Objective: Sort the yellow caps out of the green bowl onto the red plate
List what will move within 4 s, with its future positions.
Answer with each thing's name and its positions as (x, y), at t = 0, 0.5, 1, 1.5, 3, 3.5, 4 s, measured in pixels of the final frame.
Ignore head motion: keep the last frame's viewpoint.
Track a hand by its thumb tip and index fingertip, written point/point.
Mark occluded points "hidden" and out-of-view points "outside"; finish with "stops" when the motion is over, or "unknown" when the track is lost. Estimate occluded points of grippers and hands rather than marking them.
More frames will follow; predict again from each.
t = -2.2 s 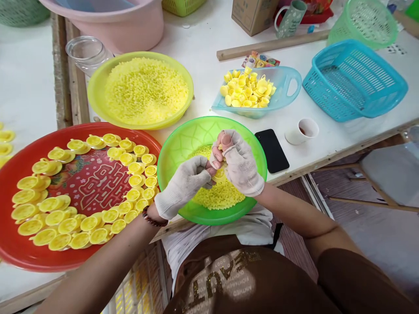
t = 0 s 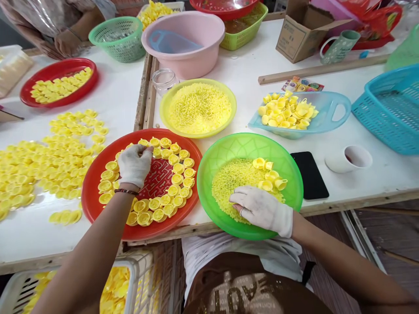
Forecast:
yellow plastic cap: hidden (165, 156) (155, 153) stops
yellow plastic cap: (259, 163) (259, 163) (259, 163) (248, 167) (237, 183) (229, 177) hidden
right hand: (235, 206)/(233, 208) (235, 205)/(233, 207) (231, 213)/(233, 209) (271, 149)/(267, 162) (246, 177)/(241, 179) (252, 176)/(248, 180) (235, 204)/(235, 209)

